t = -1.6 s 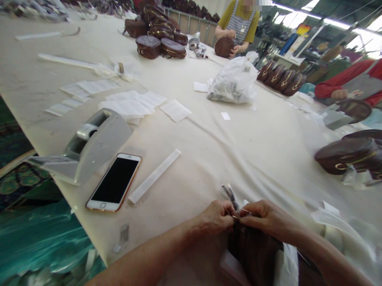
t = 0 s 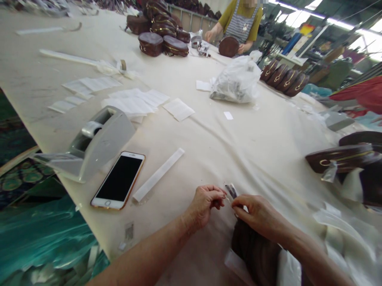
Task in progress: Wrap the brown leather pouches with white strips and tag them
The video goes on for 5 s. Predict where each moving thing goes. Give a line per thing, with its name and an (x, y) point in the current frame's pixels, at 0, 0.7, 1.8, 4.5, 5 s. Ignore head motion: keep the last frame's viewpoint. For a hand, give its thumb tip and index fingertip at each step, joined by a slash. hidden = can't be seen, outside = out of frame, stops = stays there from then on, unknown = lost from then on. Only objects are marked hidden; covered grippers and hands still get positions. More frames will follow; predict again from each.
brown leather pouch: (266, 256) (267, 258) (271, 261) outside outside
tan hang tag with string: (232, 203) (268, 238) (240, 210) hidden hidden
left hand: (225, 197)/(225, 197) (237, 208)/(231, 209) (228, 202)/(233, 195) (259, 198)/(255, 192) unknown
right hand: (235, 208)/(231, 214) (237, 208)/(237, 212) (241, 212)/(239, 214) outside (361, 144)/(365, 149)

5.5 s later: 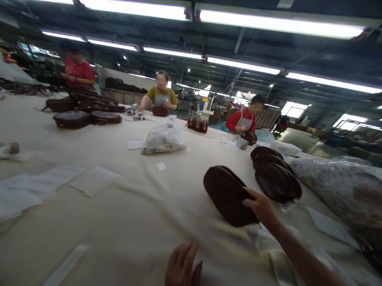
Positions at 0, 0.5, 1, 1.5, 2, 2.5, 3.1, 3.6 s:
brown leather pouch: (230, 195) outside outside outside outside outside outside outside
narrow white paper strip: (66, 266) (66, 266) (66, 266) (66, 266) (66, 266) outside outside outside

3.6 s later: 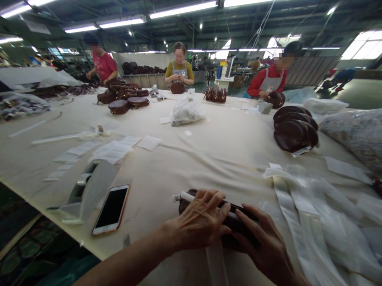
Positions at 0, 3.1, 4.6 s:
narrow white paper strip: (227, 211) hidden (195, 202)
right hand: (241, 229)/(237, 213) outside (247, 227)/(239, 229)

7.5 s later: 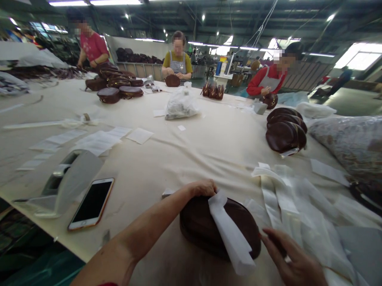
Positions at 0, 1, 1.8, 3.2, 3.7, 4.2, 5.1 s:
brown leather pouch: (220, 227) (211, 228) (213, 220) (216, 222) (219, 220) stops
wide white wrapping strip: (232, 232) (234, 231) (229, 232) (219, 230) (219, 231) (216, 232) (216, 225)
left hand: (222, 201)/(217, 201) (217, 196)/(215, 198) (233, 248)/(243, 237) (217, 247)/(224, 245) (213, 244)/(220, 240) (208, 237)/(216, 229) (206, 254)/(219, 242)

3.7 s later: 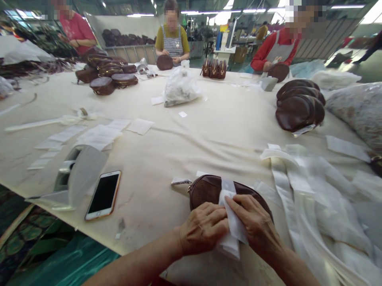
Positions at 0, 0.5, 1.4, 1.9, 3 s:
wide white wrapping strip: (230, 216) (228, 217) (227, 210) (229, 205) (229, 200)
left hand: (226, 229)/(232, 225) (220, 223)/(227, 214) (219, 239)/(232, 227) (227, 234)/(231, 213) (219, 218)/(229, 211)
right hand: (236, 211)/(223, 198) (230, 212)/(220, 207) (229, 237)/(227, 220) (231, 236)/(228, 221) (243, 225)/(227, 213)

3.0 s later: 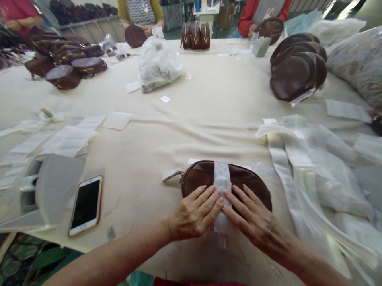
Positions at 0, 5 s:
wide white wrapping strip: (223, 191) (222, 204)
left hand: (212, 214)/(222, 203) (214, 228)/(230, 217)

